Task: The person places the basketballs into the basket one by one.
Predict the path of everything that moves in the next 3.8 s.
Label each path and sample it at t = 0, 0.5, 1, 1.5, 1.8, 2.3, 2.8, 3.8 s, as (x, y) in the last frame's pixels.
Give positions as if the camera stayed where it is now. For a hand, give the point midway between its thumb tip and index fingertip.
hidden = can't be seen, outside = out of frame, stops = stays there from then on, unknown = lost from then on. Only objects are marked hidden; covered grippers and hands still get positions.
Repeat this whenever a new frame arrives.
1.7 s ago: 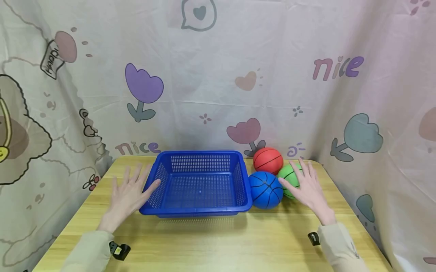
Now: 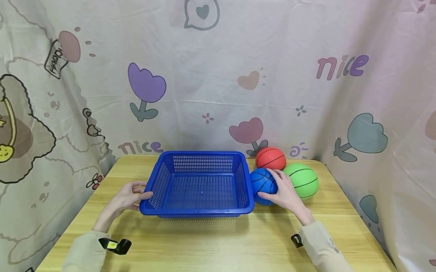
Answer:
blue basketball: (264, 187) (264, 188) (266, 188) (268, 191) (272, 192) (276, 190) (276, 184) (234, 162)
right hand: (260, 182) (262, 183) (264, 183) (267, 184) (271, 183) (278, 180) (283, 172) (239, 148)

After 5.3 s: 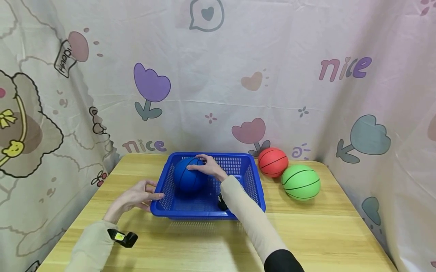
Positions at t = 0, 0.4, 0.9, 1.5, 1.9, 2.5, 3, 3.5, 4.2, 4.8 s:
right hand: (186, 163) (189, 168) (189, 168) (190, 168) (190, 168) (191, 171) (186, 168) (186, 167) (189, 166) (253, 155)

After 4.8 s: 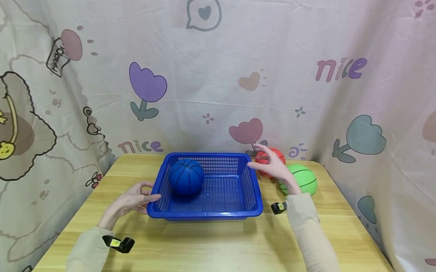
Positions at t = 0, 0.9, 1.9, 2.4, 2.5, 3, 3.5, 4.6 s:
green basketball: (300, 181) (297, 182) (299, 182) (298, 176) (296, 175) (287, 171) (270, 167) (228, 180)
right hand: (251, 155) (299, 173) (302, 174) (301, 169) (301, 168) (293, 164) (274, 161) (227, 172)

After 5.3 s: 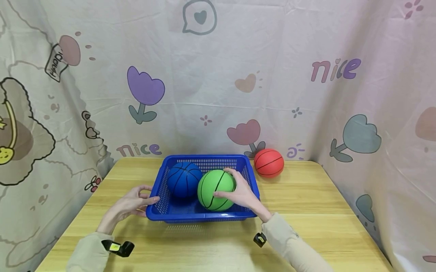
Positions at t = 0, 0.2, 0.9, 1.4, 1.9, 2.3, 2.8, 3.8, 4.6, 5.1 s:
right hand: (215, 182) (213, 184) (212, 186) (212, 187) (211, 189) (212, 190) (212, 191) (211, 192) (235, 169) (271, 162)

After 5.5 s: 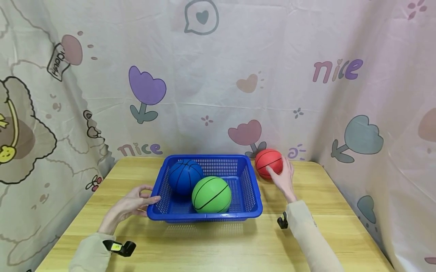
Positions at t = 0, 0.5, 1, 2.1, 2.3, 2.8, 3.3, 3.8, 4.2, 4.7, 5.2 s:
red basketball: (269, 164) (270, 166) (272, 169) (274, 169) (274, 167) (271, 155) (258, 153) (247, 154) (240, 159) (235, 162) (233, 167)
right hand: (272, 162) (272, 163) (275, 166) (277, 165) (278, 162) (274, 153) (263, 151) (252, 153) (243, 156) (234, 159) (229, 164)

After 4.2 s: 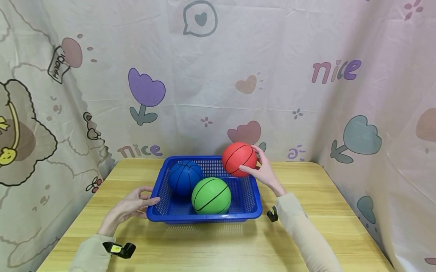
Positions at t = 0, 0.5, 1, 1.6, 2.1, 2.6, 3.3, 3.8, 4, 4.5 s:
red basketball: (239, 159) (235, 163) (232, 168) (231, 169) (231, 171) (230, 173) stops
right hand: (243, 156) (233, 160) (229, 164) (228, 164) (229, 164) (229, 166) (228, 170) (231, 169) stops

